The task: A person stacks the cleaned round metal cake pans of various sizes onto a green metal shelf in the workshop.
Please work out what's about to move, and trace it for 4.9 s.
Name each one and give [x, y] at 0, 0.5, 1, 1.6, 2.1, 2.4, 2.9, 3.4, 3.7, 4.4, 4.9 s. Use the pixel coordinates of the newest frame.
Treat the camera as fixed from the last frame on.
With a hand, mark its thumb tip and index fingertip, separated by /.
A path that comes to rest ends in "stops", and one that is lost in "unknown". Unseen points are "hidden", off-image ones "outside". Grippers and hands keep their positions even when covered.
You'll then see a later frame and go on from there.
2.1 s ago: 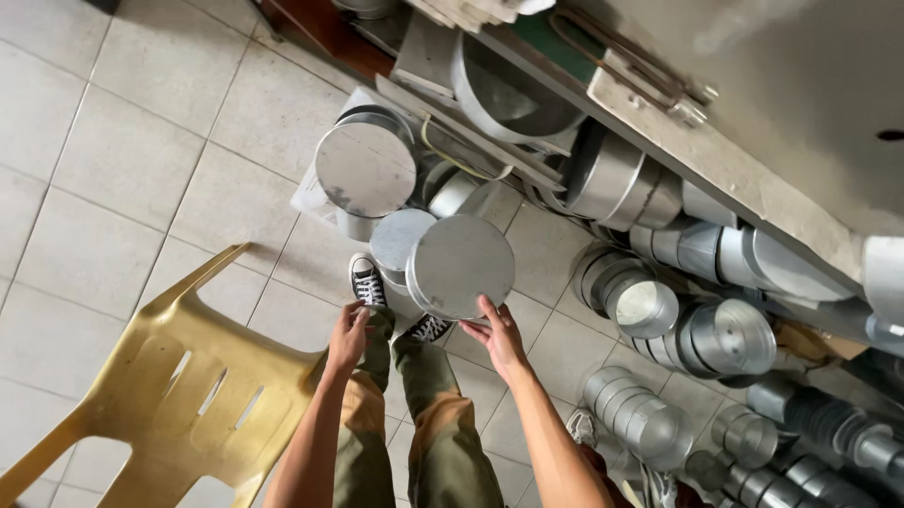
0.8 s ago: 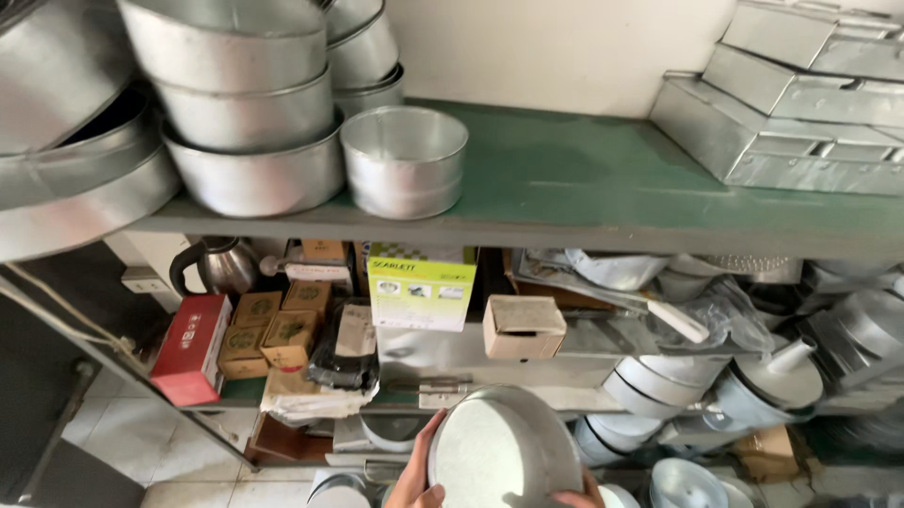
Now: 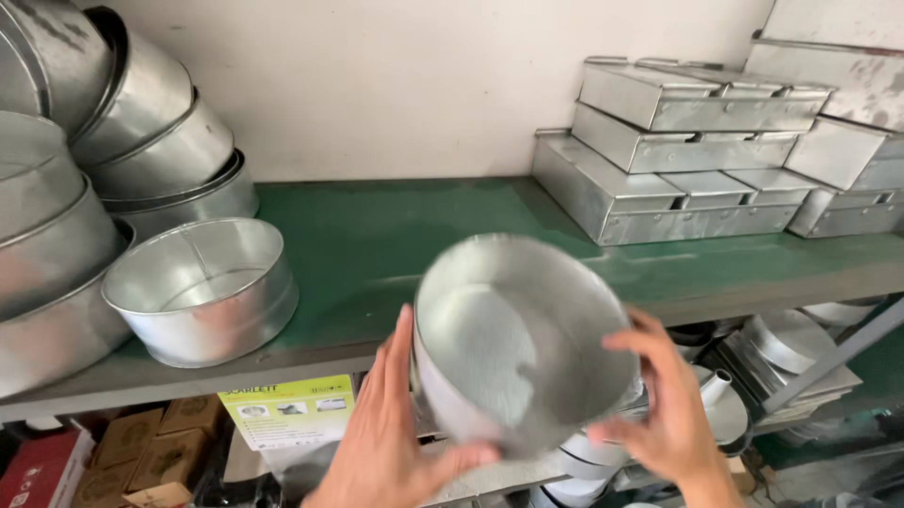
round metal cake pan with dark specks: [523, 343] [505, 196] [500, 178] [507, 191] stops
medium round metal cake pan: [21, 176] [21, 176] [21, 176] [21, 176] [21, 176] [21, 176] outside [183, 195] [446, 155] [505, 152] [503, 145]
left hand: [497, 458]/[402, 313] [450, 235]/[437, 183] [471, 257]/[466, 224] [420, 491]/[441, 451] outside outside outside outside/[62, 463] [400, 262]/[369, 173] [483, 179]/[457, 136] [475, 207]/[475, 168]
right hand: [599, 433]/[606, 340] [516, 206]/[549, 189] [526, 195]/[530, 178] [468, 273]/[470, 251] outside outside/[171, 503] outside/[27, 174] [255, 283]/[296, 248] [479, 200]/[511, 181] [521, 172]/[524, 153] [529, 174]/[539, 133]

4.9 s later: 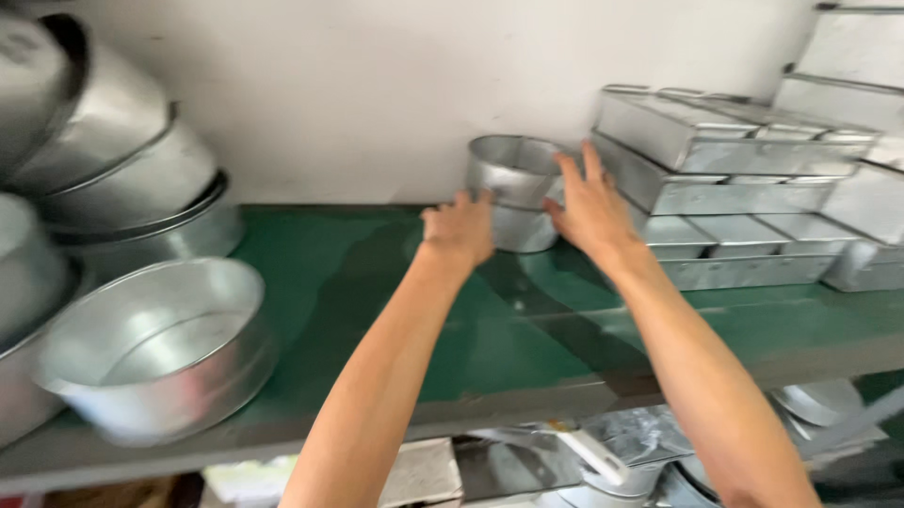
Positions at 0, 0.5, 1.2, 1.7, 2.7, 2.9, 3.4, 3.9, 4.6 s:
medium round metal cake pan: [518, 171] [533, 183] stops
deep round metal cake pan: [21, 268] [21, 268] outside [510, 153] [548, 128] [549, 129] [550, 128] [541, 130] [541, 130]
left hand: [485, 235]/[487, 192] outside outside [434, 202]/[410, 126] [543, 166]/[481, 139] [544, 170]/[485, 149] [542, 171]/[480, 145] [507, 205]/[475, 154] outside/[165, 498]
right hand: [546, 203]/[558, 159] [116, 331]/[120, 238] [34, 356]/[50, 242] [526, 199]/[581, 164] [551, 175]/[621, 91] [556, 179]/[625, 94] [561, 170]/[590, 160] [571, 178]/[622, 152] [268, 418]/[279, 336]

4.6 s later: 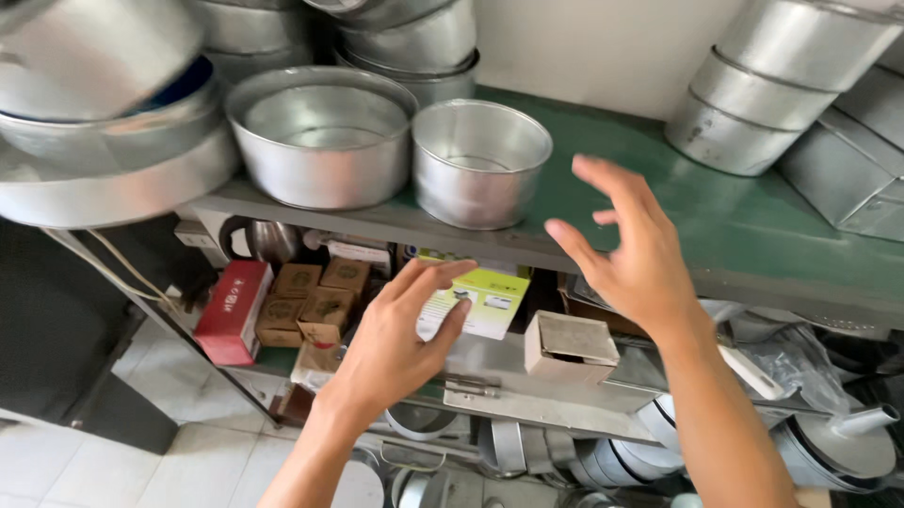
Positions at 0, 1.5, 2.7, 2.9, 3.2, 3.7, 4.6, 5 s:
shallow stained round metal cake pan: [322, 120] [327, 112] [619, 162] [681, 172] [681, 172] [668, 175] outside outside
wide round metal cake pan: [322, 148] [331, 137] [668, 218] [679, 200] [679, 200] [661, 208] [497, 152] [477, 156]
small shiny round metal cake pan: [480, 161] [545, 157] [642, 73] [449, 127] [383, 157] [352, 158] stops
left hand: [465, 306]/[474, 265] [378, 186]/[342, 142] [611, 231]/[634, 192] [505, 281]/[499, 278] [402, 212]/[389, 168] [666, 209]/[657, 156] [647, 115]/[637, 89] outside
right hand: [554, 229]/[577, 167] [577, 198]/[605, 157] [698, 131]/[735, 75] [483, 167]/[517, 132] [483, 190]/[472, 139] [694, 221]/[678, 213] outside outside

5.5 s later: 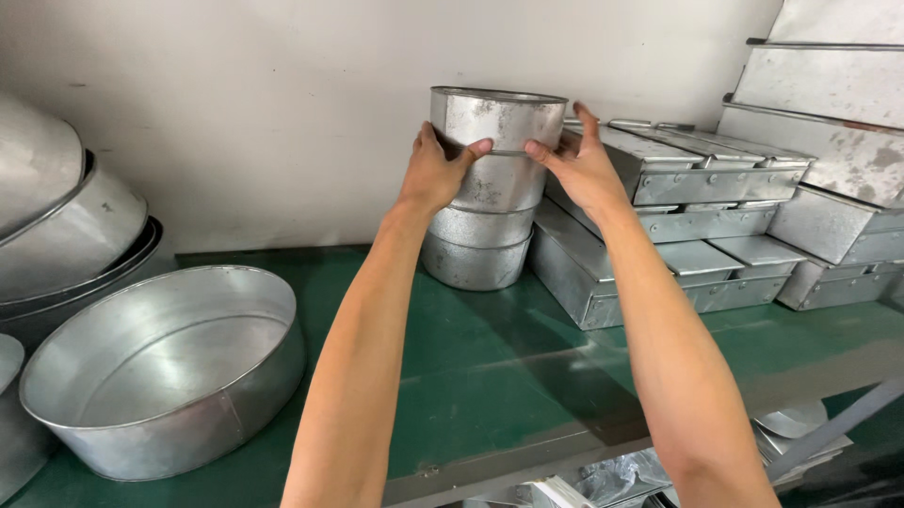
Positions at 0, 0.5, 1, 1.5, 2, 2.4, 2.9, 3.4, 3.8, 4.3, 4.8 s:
shallow stained round metal cake pan: [497, 120] [496, 117] [489, 112] [493, 144] stops
small dull round metal cake pan: hidden hidden hidden hidden outside outside outside outside outside [406, 369] [371, 274]
left hand: [495, 138]/[425, 127] [499, 158]/[427, 122] [480, 139]/[418, 120] [464, 362]/[503, 354] outside outside outside outside outside [340, 487]/[325, 416] [366, 321]/[368, 302]
right hand: [522, 139]/[575, 105] [519, 135]/[550, 122] [508, 127]/[542, 117] [496, 359]/[490, 337] outside outside outside outside outside [451, 407]/[471, 378] [402, 316]/[404, 278]

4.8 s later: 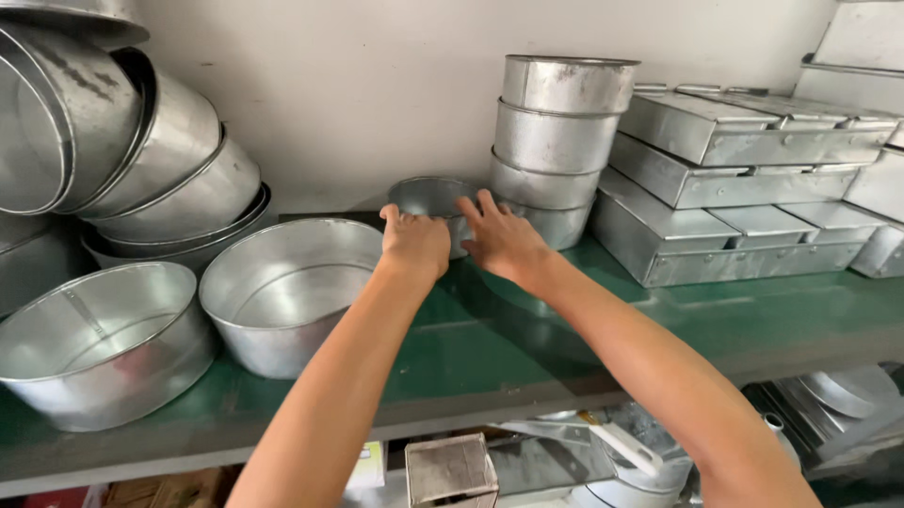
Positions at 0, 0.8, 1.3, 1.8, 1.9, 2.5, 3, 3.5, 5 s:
wide round metal cake pan: [294, 294] [294, 294] [294, 294] [294, 294] [294, 294] [290, 272] [294, 271] [270, 283] [92, 357]
small shiny round metal cake pan: [106, 343] [106, 343] [93, 298] [105, 412] [159, 426] [485, 233] [501, 198] [536, 250] [333, 205]
left hand: [431, 250]/[431, 235] [430, 308]/[432, 288] [80, 388]/[22, 365] outside outside/[60, 487] [319, 283]/[320, 255] [452, 264]/[405, 227] [252, 361]/[289, 307] outside
right hand: [463, 245]/[464, 212] [434, 203]/[434, 183] [199, 382]/[156, 316] outside/[163, 442] outside/[225, 448] [526, 256]/[558, 221] [535, 268]/[562, 243] [576, 283]/[590, 233] [350, 283]/[356, 256]

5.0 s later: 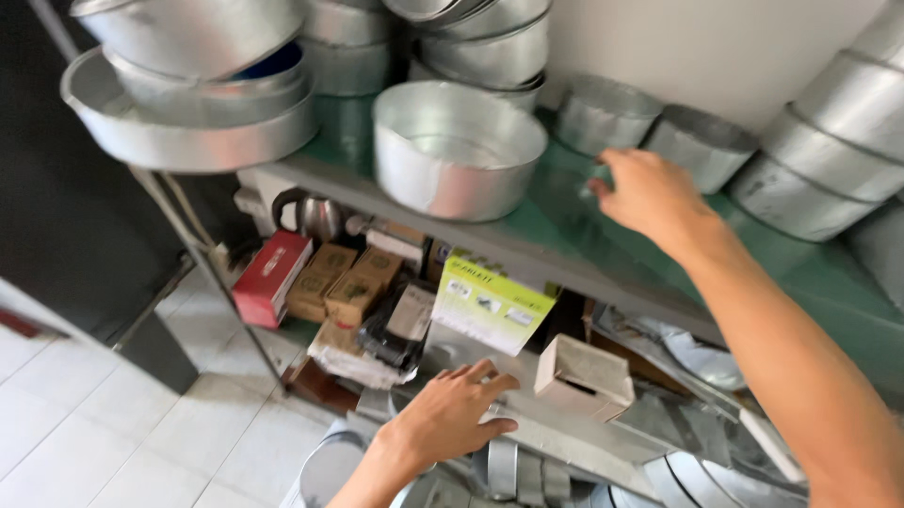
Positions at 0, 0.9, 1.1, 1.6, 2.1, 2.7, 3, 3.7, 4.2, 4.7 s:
small round aluminium cake pan: hidden outside outside outside outside [386, 483] [497, 458] [836, 61] [752, 82] [759, 78]
left hand: [513, 426]/[517, 385] outside outside outside outside [325, 496]/[339, 439] [412, 459]/[452, 377] [727, 140]/[766, 50] [663, 142]/[670, 111] [705, 175]/[687, 115]
right hand: [595, 184]/[603, 163] outside outside outside outside outside/[445, 481] outside [827, 113]/[832, 106] [784, 117]/[784, 70] [740, 114]/[760, 63]

